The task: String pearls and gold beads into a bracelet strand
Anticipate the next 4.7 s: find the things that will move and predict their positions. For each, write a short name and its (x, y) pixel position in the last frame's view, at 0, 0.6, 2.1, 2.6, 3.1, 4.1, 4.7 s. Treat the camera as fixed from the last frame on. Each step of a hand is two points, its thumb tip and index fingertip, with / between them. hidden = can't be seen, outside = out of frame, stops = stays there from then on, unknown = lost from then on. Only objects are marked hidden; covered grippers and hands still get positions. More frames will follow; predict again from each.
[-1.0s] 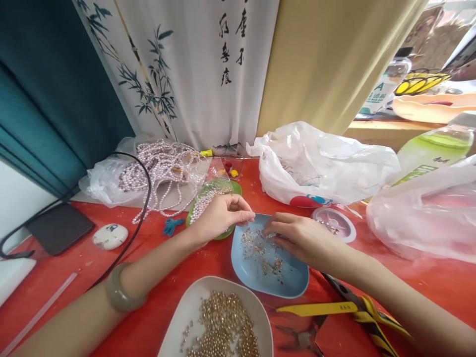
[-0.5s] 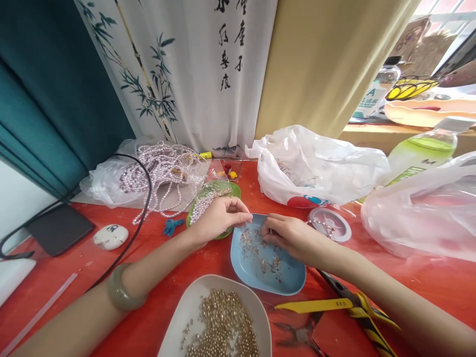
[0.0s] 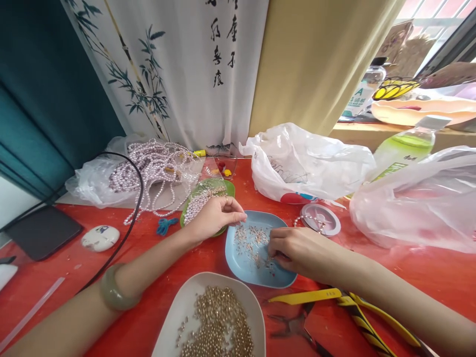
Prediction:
clear beading thread with pearls: (246, 217) (246, 219) (275, 243) (309, 241) (311, 237) (314, 240) (294, 254)
left hand: (247, 216)/(242, 217) (247, 218)/(242, 218) (269, 245)/(265, 246) unknown
right hand: (281, 253)/(279, 262) (285, 241)/(278, 244) (286, 251)/(286, 256) (452, 279)/(426, 282) (350, 234)/(339, 241) (323, 246)/(322, 253) (312, 264)/(319, 275)

